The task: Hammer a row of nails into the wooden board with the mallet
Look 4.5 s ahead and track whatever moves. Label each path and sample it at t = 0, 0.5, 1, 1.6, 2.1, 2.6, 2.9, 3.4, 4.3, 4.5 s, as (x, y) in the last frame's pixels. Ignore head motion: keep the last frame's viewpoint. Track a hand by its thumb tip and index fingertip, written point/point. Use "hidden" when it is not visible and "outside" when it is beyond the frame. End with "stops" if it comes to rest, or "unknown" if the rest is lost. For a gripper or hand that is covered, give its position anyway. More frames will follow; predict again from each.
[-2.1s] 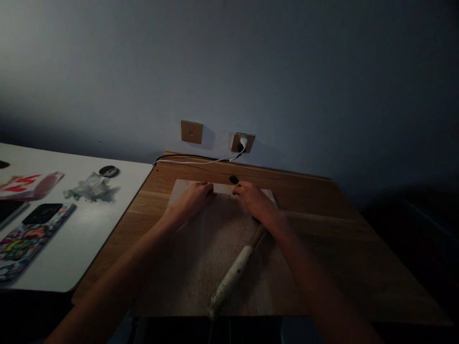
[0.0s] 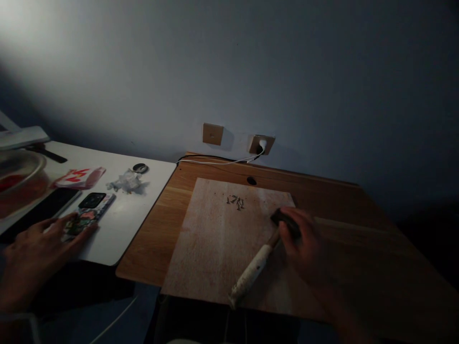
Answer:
pale wooden board: (242, 242) (247, 244) (230, 235) (216, 236) (218, 237) (219, 237) (217, 237) (216, 237) (309, 268) (319, 271)
right hand: (282, 223)/(278, 211) (301, 251)/(304, 233) (281, 253)/(286, 235) (266, 250)/(273, 230) (266, 249)/(273, 231) (267, 247)/(276, 229) (259, 249)/(276, 227) (260, 250)/(275, 227) (379, 281)/(389, 261) (399, 285)/(406, 267)

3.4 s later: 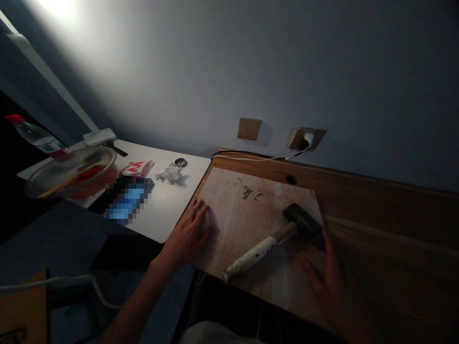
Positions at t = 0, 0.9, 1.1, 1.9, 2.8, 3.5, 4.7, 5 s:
mallet with white-wrapped handle: (271, 242) (271, 242) (271, 242) outside outside outside stops
pale wooden board: (252, 233) (367, 288) (380, 294) (365, 290) (313, 277) (316, 272) stops
bunch of small metal nails: (250, 193) (250, 193) (250, 193) (387, 239) (319, 233) (318, 236) (344, 265) (344, 265)
left hand: (212, 226)/(209, 208) (316, 293)/(326, 264) (326, 274)/(330, 258) (383, 260)/(391, 241) (311, 235)/(314, 223) (311, 239)/(325, 242) (317, 250)/(319, 246) (306, 245)/(314, 245)
right hand: (303, 255)/(323, 232) outside outside outside (441, 311)/(421, 277) (333, 250)/(315, 236) (387, 229)/(374, 225) (379, 230)/(368, 230)

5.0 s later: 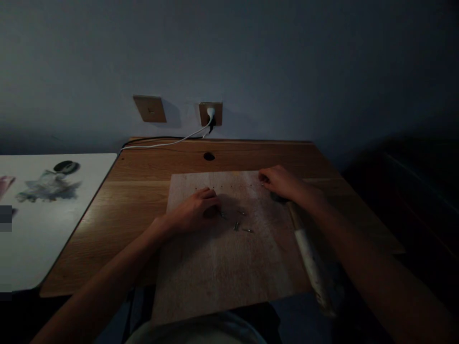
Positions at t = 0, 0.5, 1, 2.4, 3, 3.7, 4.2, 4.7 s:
mallet with white-wrapped handle: (301, 237) (301, 237) (301, 237) (300, 234) (303, 224) (294, 219) (295, 220) (295, 226)
left hand: (215, 216)/(220, 213) (218, 214)/(221, 213) (244, 187)/(252, 179) (259, 182)/(266, 181) (257, 184)/(265, 182) (258, 185)/(266, 173) (258, 185)/(267, 173) (252, 200)/(260, 191)
right hand: (266, 182)/(260, 185) (268, 184)/(261, 189) (266, 181)/(257, 180) (294, 231)/(303, 228) (297, 228)/(291, 226) (287, 223)/(289, 210) (287, 225)/(288, 212) (291, 227)/(290, 219)

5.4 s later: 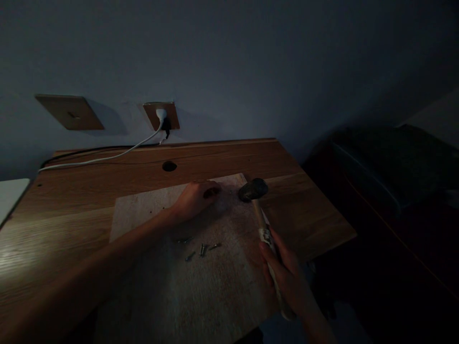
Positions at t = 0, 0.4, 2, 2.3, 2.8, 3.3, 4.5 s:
mallet with white-wrapped handle: (264, 236) (264, 235) (242, 235) (250, 244) (251, 244) (252, 242) (244, 236)
left hand: (214, 195)/(222, 192) (212, 195)/(221, 191) (210, 198)/(220, 180) (205, 214)/(215, 201) (178, 228)/(189, 227) (198, 202)/(210, 190) (202, 200)/(211, 187)

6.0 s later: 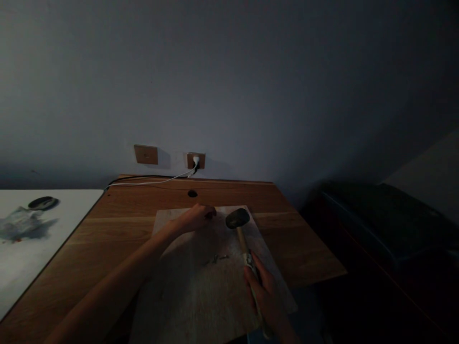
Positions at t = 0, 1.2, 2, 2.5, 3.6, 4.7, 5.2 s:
mallet with white-wrapped handle: (249, 260) (235, 254) (249, 259) (248, 259) (238, 252) hidden (241, 249)
left hand: (204, 218)/(214, 218) (206, 221)/(213, 209) (224, 253)/(229, 254) (198, 219)/(205, 220) (199, 221)/(208, 214) (206, 261)/(208, 248) (191, 225)/(198, 225)
right hand: (245, 265)/(245, 253) (233, 260)/(235, 247) (245, 264)/(242, 255) (245, 264)/(243, 253) (234, 258)/(233, 245) unknown

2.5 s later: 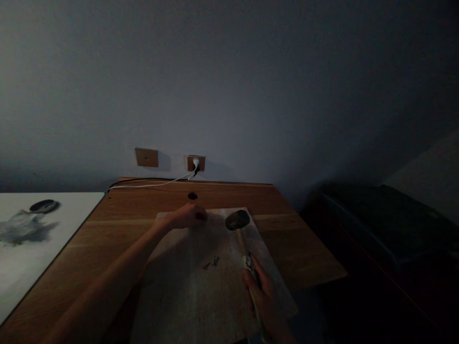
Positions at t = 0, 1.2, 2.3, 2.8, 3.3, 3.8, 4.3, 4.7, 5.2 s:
mallet with white-wrapped handle: (248, 262) (238, 255) hidden (241, 251) (241, 252) (239, 253) (217, 253) (216, 254) (229, 255)
left hand: (198, 222)/(205, 223) (199, 224)/(208, 216) (207, 264)/(208, 251) (192, 228)/(198, 228) (190, 224)/(199, 221) (192, 224)/(199, 222) (189, 227)/(198, 214) (190, 226)/(199, 211) (200, 234)/(207, 225)
right hand: (245, 267)/(244, 256) (234, 260)/(233, 247) unknown

